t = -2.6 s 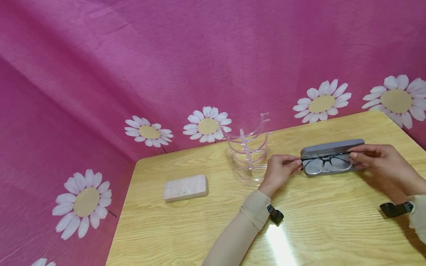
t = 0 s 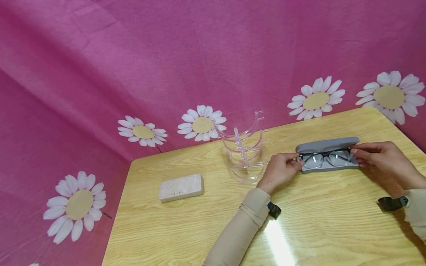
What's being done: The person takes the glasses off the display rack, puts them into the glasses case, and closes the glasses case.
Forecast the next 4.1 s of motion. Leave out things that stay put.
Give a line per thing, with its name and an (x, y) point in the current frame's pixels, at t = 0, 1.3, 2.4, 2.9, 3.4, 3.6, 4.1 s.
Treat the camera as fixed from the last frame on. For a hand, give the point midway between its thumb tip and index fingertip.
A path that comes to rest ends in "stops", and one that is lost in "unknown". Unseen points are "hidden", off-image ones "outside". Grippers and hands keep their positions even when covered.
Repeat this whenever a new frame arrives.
left hand: (301, 157) (304, 161) (297, 152) (298, 149) (300, 152) (301, 154) (300, 159)

